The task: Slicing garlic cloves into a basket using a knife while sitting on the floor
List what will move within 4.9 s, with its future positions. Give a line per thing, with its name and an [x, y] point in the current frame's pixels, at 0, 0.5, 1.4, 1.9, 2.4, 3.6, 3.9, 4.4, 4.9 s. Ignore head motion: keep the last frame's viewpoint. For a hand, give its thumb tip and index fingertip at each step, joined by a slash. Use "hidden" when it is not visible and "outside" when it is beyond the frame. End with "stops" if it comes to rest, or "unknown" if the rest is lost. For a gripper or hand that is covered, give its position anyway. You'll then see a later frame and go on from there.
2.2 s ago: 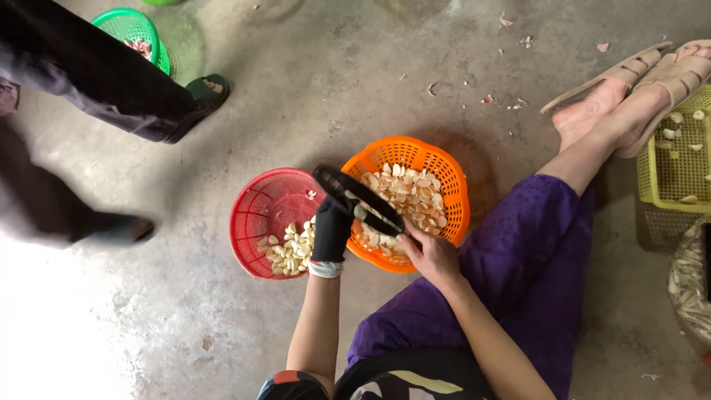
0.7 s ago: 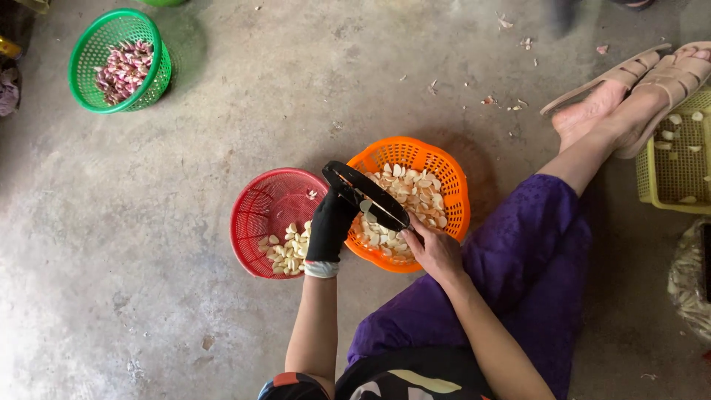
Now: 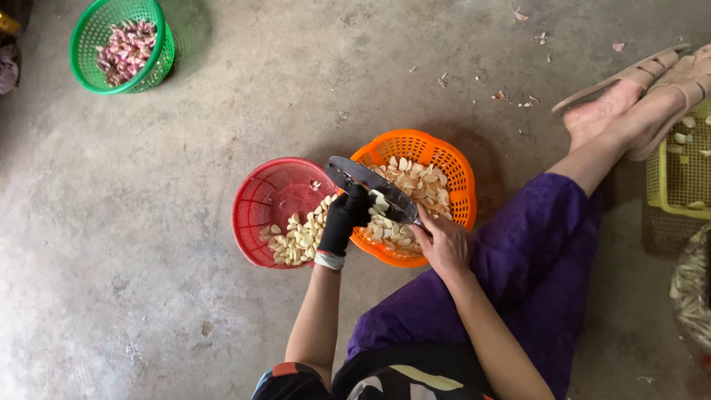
black slotted slicing knife: [381, 194] [392, 186] [367, 205] [376, 197] [375, 196] [394, 185] [389, 188] [364, 205] [376, 196]
left hand: [357, 189]/[360, 195] [300, 206]/[297, 202] [346, 196]/[349, 195] [343, 198]/[344, 192] [355, 193]/[348, 185] [300, 202]/[296, 202] [295, 213]/[295, 213] [342, 196]/[341, 197] [345, 183]/[349, 184]
right hand: [412, 227]/[419, 204] [419, 224]/[427, 210] [404, 234]/[405, 213] [406, 227]/[409, 208] [407, 226]/[411, 207] [419, 220]/[429, 199] [416, 222]/[425, 202] [397, 234]/[396, 214] [408, 228]/[409, 205]

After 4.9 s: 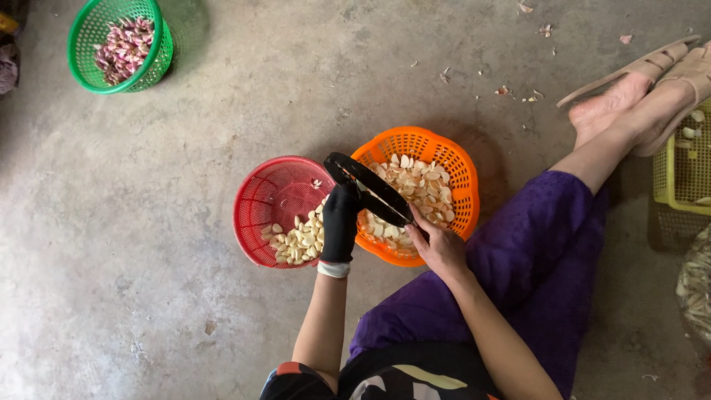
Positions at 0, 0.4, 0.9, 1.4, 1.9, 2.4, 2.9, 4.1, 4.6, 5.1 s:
black slotted slicing knife: [378, 196] [376, 196] [377, 198] [399, 183] [390, 185] [366, 202] [371, 199] [373, 199] [390, 187] [380, 195]
left hand: [346, 183]/[350, 184] [355, 186]/[355, 185] [347, 186]/[349, 187] [271, 223]/[271, 224] [283, 221]/[277, 218] [344, 199]/[346, 201] [360, 199]/[359, 200] [351, 186]/[349, 188] [301, 207]/[299, 199] [305, 215]/[297, 211]
right hand: [410, 228]/[411, 205] [410, 228]/[410, 205] [409, 228]/[411, 206] [423, 222]/[432, 198] [417, 223]/[424, 200] [404, 234]/[403, 210] [407, 232]/[407, 207] [407, 230]/[408, 206] [417, 224]/[426, 202] [410, 228]/[416, 207]

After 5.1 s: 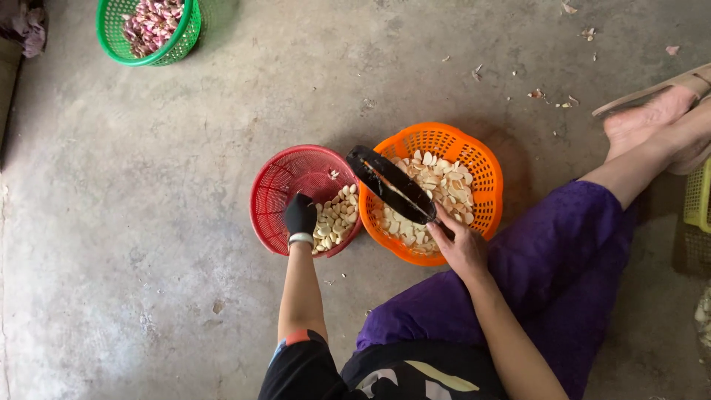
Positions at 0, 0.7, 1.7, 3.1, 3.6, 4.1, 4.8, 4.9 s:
black slotted slicing knife: [400, 191] [395, 193] [388, 203] [403, 195] [393, 193] [394, 183] [407, 185] [410, 183]
left hand: [318, 205]/[310, 200] [378, 199]/[383, 196] [371, 192]/[375, 188] [379, 177]/[379, 172] [380, 193]/[368, 185] [370, 172]/[371, 176] [378, 184]/[376, 175] [392, 201]/[383, 182]
right hand: [429, 226]/[435, 206] [426, 230]/[427, 207] [424, 235]/[423, 212] [430, 226]/[420, 227] [425, 227]/[427, 205] [424, 215]/[427, 195] [432, 213]/[438, 193] [439, 205]/[450, 187]

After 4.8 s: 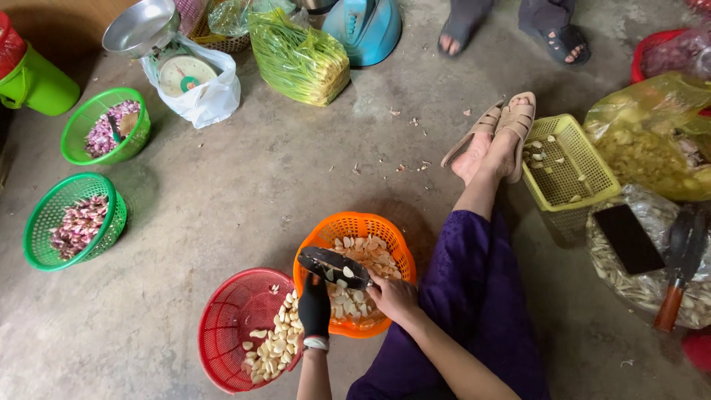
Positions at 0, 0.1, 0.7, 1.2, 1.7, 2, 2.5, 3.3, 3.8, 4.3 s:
folded banknotes: hidden hidden [585, 37] [583, 144] [571, 199] [562, 179] stops
left hand: [319, 280]/[315, 274] [336, 291]/[323, 278] [339, 297]/[333, 283] stops
right hand: [370, 287]/[370, 269] [373, 279]/[377, 261] [610, 67]/[589, 77] [590, 135]/[585, 134] [580, 211]/[572, 213] [506, 244]/[512, 246] [469, 260]/[475, 242] [379, 281]/[385, 277] [377, 278]/[385, 275] [372, 287]/[378, 280]

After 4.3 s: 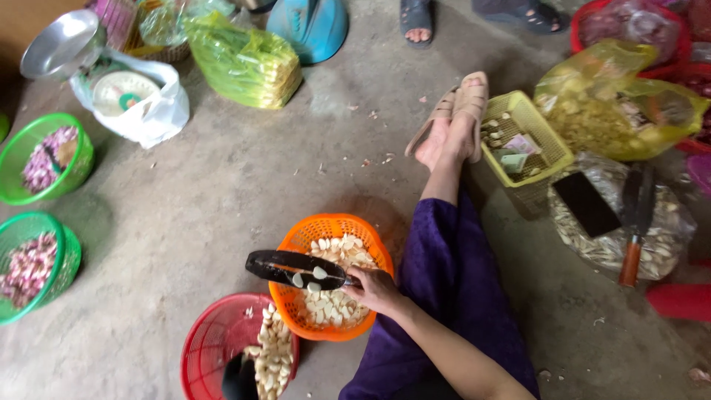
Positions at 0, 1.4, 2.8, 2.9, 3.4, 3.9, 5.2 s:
black slotted slicing knife: [306, 272] [315, 249] [303, 272] [306, 266] [304, 271] [303, 275] [302, 266]
right hand: [344, 286]/[349, 278] [349, 274]/[353, 258] [341, 290]/[337, 271] [343, 287]/[340, 268] stops

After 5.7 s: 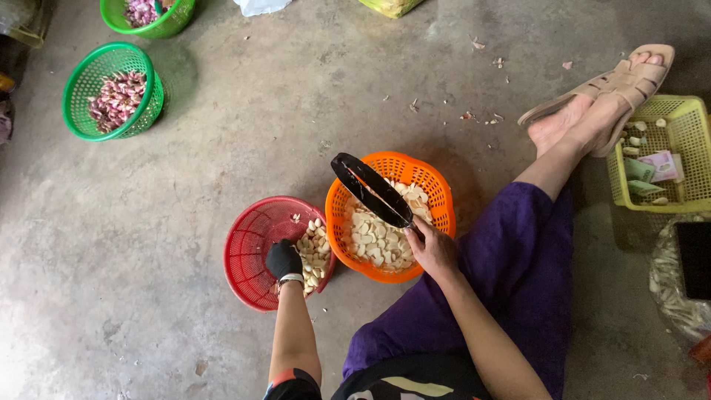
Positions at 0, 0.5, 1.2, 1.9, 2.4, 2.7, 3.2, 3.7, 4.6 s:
black slotted slicing knife: [379, 198] [377, 200] [366, 209] [367, 210] [368, 204] [376, 198] [381, 195] [361, 215] [360, 218]
left hand: [291, 248]/[292, 245] [294, 232]/[290, 227] [356, 211]/[348, 201] [343, 198]/[344, 199] [351, 201]/[356, 208] [338, 220]/[340, 218] [314, 225]/[315, 221] [337, 219]/[334, 208] [353, 208]/[356, 207]
right hand: [406, 233]/[413, 219] [404, 231]/[408, 213] [399, 238]/[400, 217] [399, 239]/[401, 216] [399, 231]/[402, 208] [404, 229]/[410, 207] [407, 229]/[415, 206] [393, 240]/[394, 226] [398, 240]/[398, 223]

